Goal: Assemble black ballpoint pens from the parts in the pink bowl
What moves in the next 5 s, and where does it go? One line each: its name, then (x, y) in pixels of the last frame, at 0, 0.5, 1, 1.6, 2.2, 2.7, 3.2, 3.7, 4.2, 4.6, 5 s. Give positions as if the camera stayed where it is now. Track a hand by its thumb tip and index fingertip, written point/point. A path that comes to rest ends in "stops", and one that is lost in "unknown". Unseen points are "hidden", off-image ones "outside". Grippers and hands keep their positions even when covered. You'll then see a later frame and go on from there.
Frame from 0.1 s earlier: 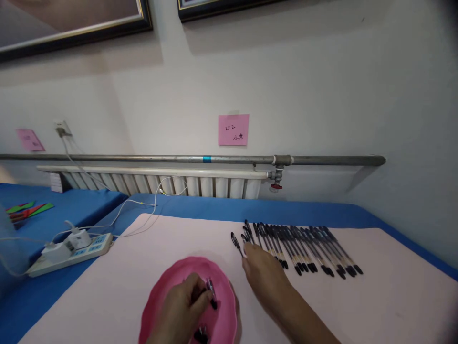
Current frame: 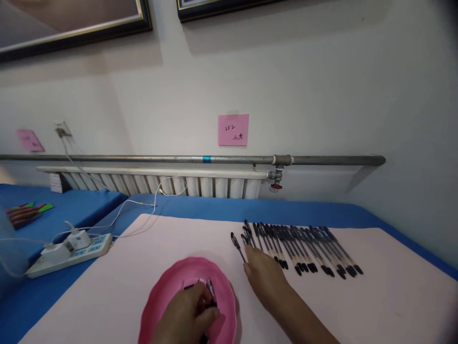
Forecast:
black ballpoint pen: (243, 254) (203, 288) (201, 294) (199, 296) (197, 295) (197, 295) (195, 298) (197, 295) (199, 297) (199, 297) (203, 303)
clear and black pen cap: hidden (188, 264) (154, 271) hidden hidden hidden hidden hidden hidden hidden hidden
black pen grip: hidden hidden (190, 274) (188, 274) (187, 270) (187, 272) (186, 275) (187, 276) (190, 275) (183, 271) (144, 256)
left hand: (218, 303)/(212, 307) (181, 250)/(190, 255) (155, 247)/(160, 262) (183, 260)/(194, 258) (181, 255)/(193, 255) (183, 256)/(189, 259) (182, 256)/(180, 271) (165, 251)/(166, 258) (192, 264)/(194, 271) (180, 255)/(178, 269) (148, 248)/(148, 251)
right hand: (253, 263)/(244, 262) (218, 292)/(207, 295) (206, 304)/(210, 312) (203, 300)/(204, 311) (200, 305)/(206, 313) (199, 304)/(205, 309) (199, 304)/(205, 307) (201, 306)/(208, 307) (205, 303)/(208, 306) (204, 303)/(205, 309) (213, 309)/(210, 315)

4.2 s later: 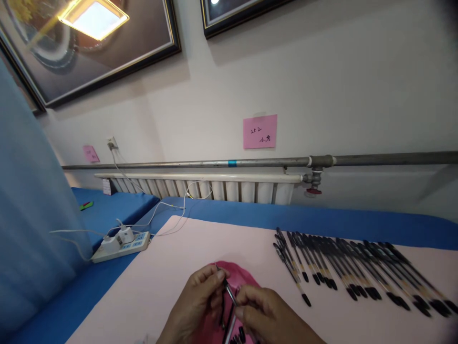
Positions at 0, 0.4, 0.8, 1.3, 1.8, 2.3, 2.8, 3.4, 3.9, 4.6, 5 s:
black ballpoint pen: (236, 305) (236, 304) (240, 312) (250, 299) (256, 302) (256, 276) (253, 271) (255, 273) (255, 274) (260, 265) (230, 296)
black pen grip: (224, 281) (217, 276) (180, 256) (195, 273) (212, 292) hidden hidden hidden hidden hidden hidden
black ink refill: hidden hidden (201, 273) (219, 259) (169, 253) hidden hidden hidden hidden hidden hidden
left hand: (226, 270)/(227, 278) (214, 259)/(212, 273) (183, 249)/(183, 252) (209, 263)/(202, 274) (179, 247)/(177, 261) (234, 289)/(233, 304) (251, 295)/(248, 316) (250, 288)/(255, 313) (247, 292)/(256, 324) (252, 303)/(248, 322) (236, 281)/(237, 297)
right hand: (240, 313)/(244, 317) (240, 312)/(242, 319) (250, 321)/(247, 326) (256, 303)/(257, 310) (260, 307)/(261, 312) (254, 273)/(258, 276) (250, 274)/(254, 280) (252, 272)/(255, 279) (252, 273)/(255, 279) (258, 264)/(262, 273) (237, 300)/(238, 303)

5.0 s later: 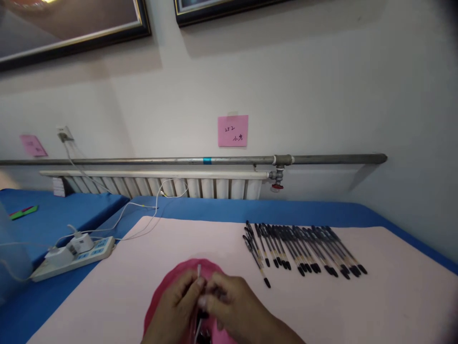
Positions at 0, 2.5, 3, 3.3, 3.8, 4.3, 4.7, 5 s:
black ballpoint pen: (256, 261) (191, 301) (193, 298) (193, 301) (194, 301) (197, 300) (199, 298) (194, 311)
left hand: (205, 276)/(205, 291) (187, 261)/(189, 271) (185, 260)/(190, 262) (187, 262)/(183, 274) (188, 262)/(185, 274) (177, 257)/(179, 262) (197, 276)/(199, 276) (173, 257)/(172, 267)

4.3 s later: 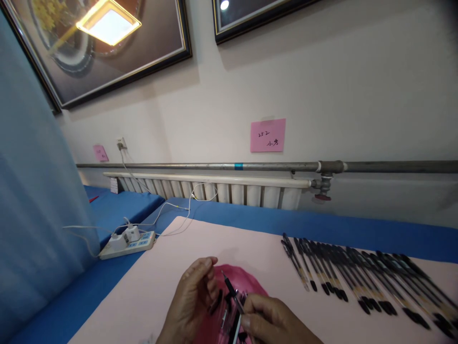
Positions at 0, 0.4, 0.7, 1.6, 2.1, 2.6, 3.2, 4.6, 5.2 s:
black ballpoint pen: (241, 309) (244, 307) (238, 319) (237, 322) (262, 307) (261, 278) (264, 279) (261, 278) (246, 331)
black ink refill: hidden hidden hidden (205, 278) (213, 309) hidden hidden hidden hidden
left hand: (214, 260)/(216, 265) (236, 284)/(236, 284) (211, 260)/(209, 270) (189, 248)/(192, 253) (219, 269)/(211, 283) (259, 310)/(250, 317) (262, 303)/(249, 314) (258, 309)/(247, 315) (238, 320)/(232, 327)
right hand: (243, 318)/(252, 327) (241, 311)/(252, 322) (243, 330)/(250, 336) (248, 339)/outside (257, 298)/(262, 312) (256, 271)/(258, 287) (258, 270)/(260, 285) (258, 271)/(260, 287) (245, 322)/outside

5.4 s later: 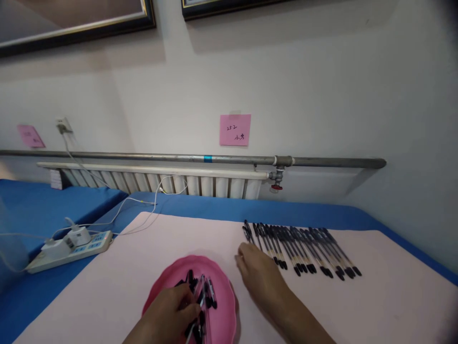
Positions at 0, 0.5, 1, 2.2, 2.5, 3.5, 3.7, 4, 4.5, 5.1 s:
black ballpoint pen: (251, 236) (249, 256) (190, 304) (180, 308) (180, 307) (181, 308) (187, 303) (192, 299) (187, 311) (189, 309)
left hand: (197, 304)/(193, 313) (200, 290)/(194, 303) (185, 254)/(191, 265) (189, 264)/(193, 272) (186, 264)/(192, 266) (181, 257)/(181, 268) (169, 252)/(158, 272) (188, 265)/(185, 275) (158, 248)/(159, 258) (189, 259)/(196, 269)
right hand: (240, 259)/(238, 267) (264, 263)/(253, 259) (216, 309)/(208, 313) (198, 318)/(207, 314) (197, 318)/(206, 316) (197, 316)/(204, 312) (202, 314)/(208, 311) (204, 306)/(209, 306) (201, 315)/(207, 314) (197, 301)/(197, 312)

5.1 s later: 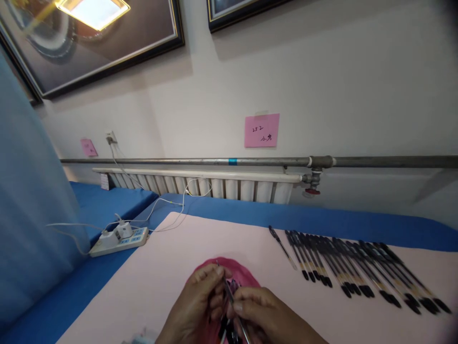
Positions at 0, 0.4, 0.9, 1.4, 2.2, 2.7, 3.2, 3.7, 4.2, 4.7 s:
black ballpoint pen: (236, 310) (229, 301) (230, 301) (230, 308) (242, 309) hidden hidden hidden hidden hidden
black ballpoint pen: (283, 247) (283, 247) (283, 247) (283, 247) (283, 247) (283, 247) (285, 260) (232, 311) (237, 313) (232, 310)
black ink refill: hidden (206, 267) (208, 267) (209, 274) (206, 299) hidden hidden hidden hidden hidden
clear and black pen cap: hidden hidden hidden hidden hidden hidden (268, 241) (210, 276) (193, 274) hidden
left hand: (222, 262)/(228, 273) (202, 249)/(206, 256) (205, 251)/(208, 258) (199, 249)/(202, 254) (211, 259)/(207, 278) (225, 275)/(226, 272) outside/(241, 314) (208, 253)/(216, 263) (196, 251)/(195, 269) (215, 265)/(223, 269)
right hand: (232, 305)/(231, 316) (231, 313)/(231, 326) (229, 306)/(233, 315) (233, 313)/(233, 318) (253, 323)/(246, 321) (270, 272)/(266, 277) (297, 269)/(285, 263) (247, 337)/(237, 335) (243, 327)/(248, 331) (241, 329)/(239, 330)

